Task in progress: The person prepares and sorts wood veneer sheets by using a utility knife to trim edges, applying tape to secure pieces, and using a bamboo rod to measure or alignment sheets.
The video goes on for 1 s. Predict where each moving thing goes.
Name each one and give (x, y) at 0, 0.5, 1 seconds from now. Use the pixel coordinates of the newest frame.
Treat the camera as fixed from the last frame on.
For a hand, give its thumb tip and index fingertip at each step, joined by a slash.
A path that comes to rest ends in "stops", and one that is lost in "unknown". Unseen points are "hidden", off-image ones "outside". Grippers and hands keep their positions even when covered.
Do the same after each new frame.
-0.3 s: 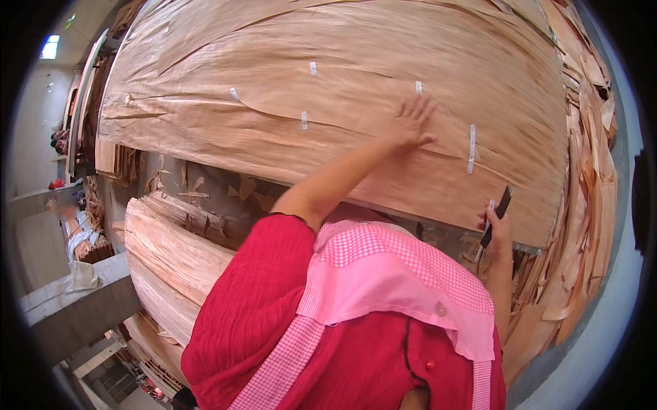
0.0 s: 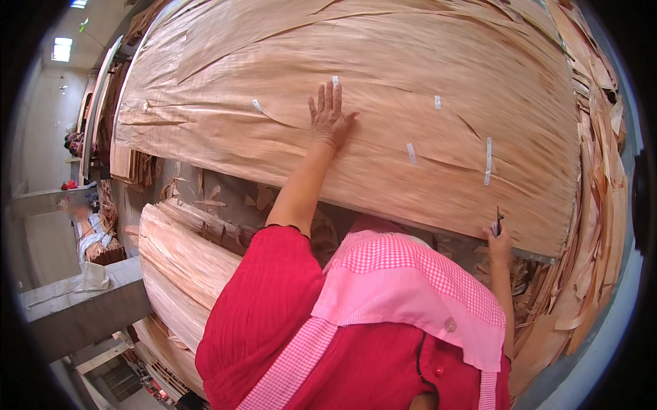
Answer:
black utility knife: (498, 223) (493, 230) (484, 226)
left hand: (357, 109)/(336, 81) (284, 83)/(263, 73) (368, 194)/(375, 172)
right hand: (487, 225)/(494, 223) (485, 238)/(494, 228) (484, 234)/(488, 226)

